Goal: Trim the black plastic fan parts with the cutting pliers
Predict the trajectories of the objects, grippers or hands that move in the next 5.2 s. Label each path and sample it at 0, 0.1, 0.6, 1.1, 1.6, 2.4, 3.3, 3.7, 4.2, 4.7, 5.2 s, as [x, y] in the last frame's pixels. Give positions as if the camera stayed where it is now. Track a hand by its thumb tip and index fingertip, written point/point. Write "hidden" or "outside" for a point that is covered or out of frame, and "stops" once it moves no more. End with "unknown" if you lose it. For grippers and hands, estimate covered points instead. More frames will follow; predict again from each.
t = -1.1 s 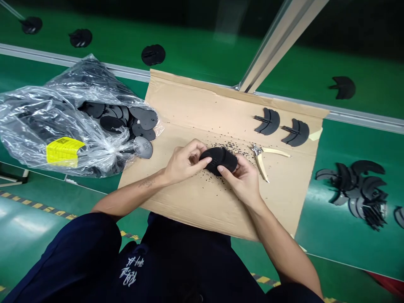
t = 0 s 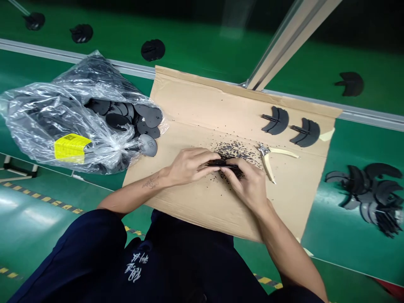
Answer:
cream-handled cutting pliers: [271, 158] [271, 158] [271, 158] [271, 158] [271, 158] [271, 158] [271, 158] [271, 158] [271, 158] [260, 159] [245, 172]
black plastic fan part: [222, 164] [223, 166] [216, 172] [217, 173] [217, 174] [215, 177] [217, 179] [217, 184] [213, 163] [209, 158] [212, 161]
left hand: [220, 169]/[221, 160] [221, 172]/[223, 162] [221, 178]/[226, 164] [220, 178]/[228, 166] [221, 177]/[225, 169] [220, 179]/[223, 172] [217, 175]/[224, 176] [218, 186]/[223, 184] [218, 166]/[223, 156] [218, 163]/[222, 151] [218, 168]/[224, 157]
right hand: [222, 167]/[224, 165] [222, 169]/[222, 168] [219, 173]/[215, 170] [219, 175]/[213, 171] [219, 177]/[213, 171] [220, 177]/[215, 174] [217, 182]/[214, 178] [221, 179]/[215, 172] [242, 171]/[245, 151] [254, 161]/[254, 140] [234, 174]/[236, 161]

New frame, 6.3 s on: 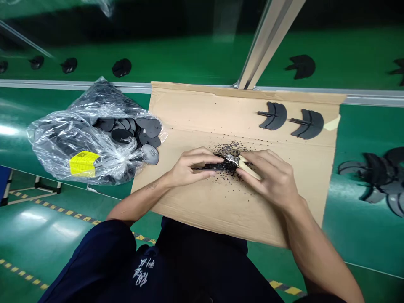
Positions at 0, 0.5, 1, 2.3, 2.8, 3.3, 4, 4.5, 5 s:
cream-handled cutting pliers: [243, 166] [241, 164] [241, 181] [241, 177] [250, 164] [287, 152] [284, 160] [281, 158] [275, 157]
black plastic fan part: [211, 167] [212, 164] [219, 172] [219, 177] [219, 171] [241, 172] hidden hidden [156, 68]
black plastic fan part: [302, 66] [302, 66] [302, 66] [302, 66] [302, 66] [302, 66] [302, 66] [251, 134] [213, 185]
left hand: [217, 174]/[225, 160] [218, 167]/[218, 158] [211, 165]/[224, 163] [217, 177]/[227, 169] [219, 166]/[224, 155] [229, 155]/[241, 145] [242, 67]/[240, 64] [230, 54]/[226, 60] [201, 159]/[202, 163]
right hand: [237, 169]/[237, 154] [232, 170]/[237, 155] [235, 177]/[231, 166] [238, 173]/[230, 166] [247, 164]/[246, 152] [279, 156]/[277, 145] [274, 160]/[278, 153] [278, 156]/[279, 148] [218, 177]/[206, 162]

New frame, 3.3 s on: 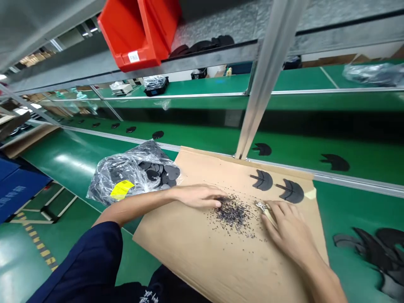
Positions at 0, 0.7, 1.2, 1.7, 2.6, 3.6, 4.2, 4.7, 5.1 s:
black plastic fan part: [219, 200] hidden hidden [186, 147] stops
black plastic fan part: [263, 149] [263, 149] [243, 176] [215, 215] [224, 214] [222, 214] [215, 222] [213, 224] [211, 223]
left hand: [221, 201]/[230, 196] [234, 148]/[233, 146] [226, 142]/[224, 144] [201, 202]/[201, 207] [209, 205]/[218, 208] [212, 213]/[218, 197] [214, 223]/[219, 211] [214, 224]/[217, 215] [215, 226]/[216, 213]
right hand: [262, 212]/[261, 204] [260, 216]/[263, 211] [261, 212]/[262, 206] [211, 217]/[204, 204] [224, 210]/[223, 213] [219, 211]/[225, 216] [218, 223]/[214, 222] stops

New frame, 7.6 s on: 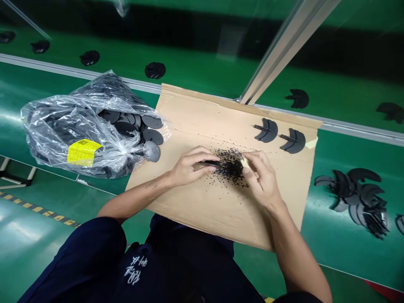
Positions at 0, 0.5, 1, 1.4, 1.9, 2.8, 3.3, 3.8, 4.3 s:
cream-handled cutting pliers: [246, 165] [235, 173] [234, 174] [238, 171] [237, 175] [240, 186] [238, 177] [235, 177] [253, 170]
black plastic fan part: [208, 164] [214, 165] [213, 168] [216, 168] [217, 171] [224, 175] [222, 171] [221, 173] [228, 180]
left hand: [216, 170]/[220, 160] [217, 172]/[221, 161] [217, 175]/[221, 165] [218, 175]/[225, 162] [220, 173]/[221, 164] [216, 173]/[227, 168] [219, 175]/[225, 167] [215, 176]/[224, 168] [219, 180]/[232, 168]
right hand: [245, 166]/[238, 154] [230, 177]/[229, 161] [229, 177]/[229, 162] [232, 172]/[234, 159] [226, 177]/[228, 163] [233, 181]/[230, 171] [237, 171]/[232, 162] [238, 170]/[230, 163] [247, 168]/[246, 160]

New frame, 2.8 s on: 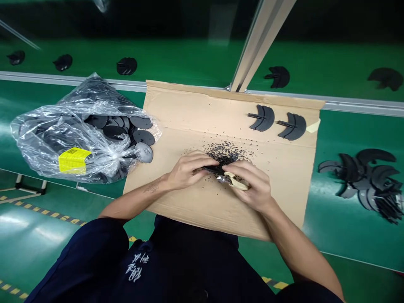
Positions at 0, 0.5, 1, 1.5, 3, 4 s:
cream-handled cutting pliers: [232, 180] [233, 171] [230, 170] [248, 162] [265, 161] [260, 157]
black plastic fan part: [215, 170] [211, 167] [211, 168] [215, 180] hidden [158, 70]
black plastic fan part: [278, 77] [278, 77] [278, 77] [278, 77] [278, 77] [223, 163]
dark grey plastic disc: [144, 152] [144, 152] [144, 152] [144, 152] hidden [142, 137]
left hand: [210, 169]/[219, 162] [211, 171]/[217, 162] [208, 172]/[216, 163] [211, 176]/[221, 162] [254, 71]/[248, 71] [145, 154]/[152, 149]
right hand: [226, 176]/[220, 166] [231, 165]/[225, 156] [233, 164]/[224, 157] [241, 160]/[241, 152] [258, 156]/[257, 154] [213, 158]/[216, 151]

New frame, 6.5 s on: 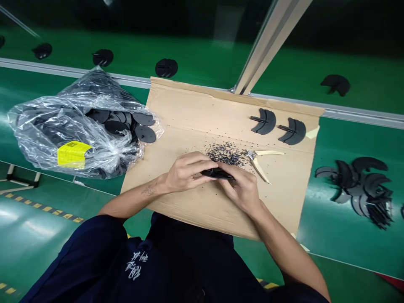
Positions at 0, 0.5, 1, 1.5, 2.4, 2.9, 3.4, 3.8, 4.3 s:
cream-handled cutting pliers: [261, 160] [261, 160] [261, 160] [261, 160] [256, 156] [233, 169] [230, 171] [235, 165] [241, 169]
black plastic fan part: [217, 173] [217, 180] [214, 181] [214, 181] [203, 161] [205, 165] [199, 168] [201, 166] [204, 163]
left hand: [216, 175]/[220, 167] [217, 182]/[222, 172] [218, 186]/[222, 174] [217, 184]/[220, 176] [213, 167]/[214, 158] [213, 170]/[213, 161] [213, 174]/[213, 163] [215, 171]/[216, 161] [215, 166]/[212, 157]
right hand: [218, 174]/[215, 164] [214, 178]/[210, 171] [215, 180]/[210, 173] [214, 181]/[207, 173] [256, 164]/[257, 147] [228, 172]/[225, 160] [225, 175]/[225, 160] [227, 166]/[229, 156] [227, 169]/[233, 158]

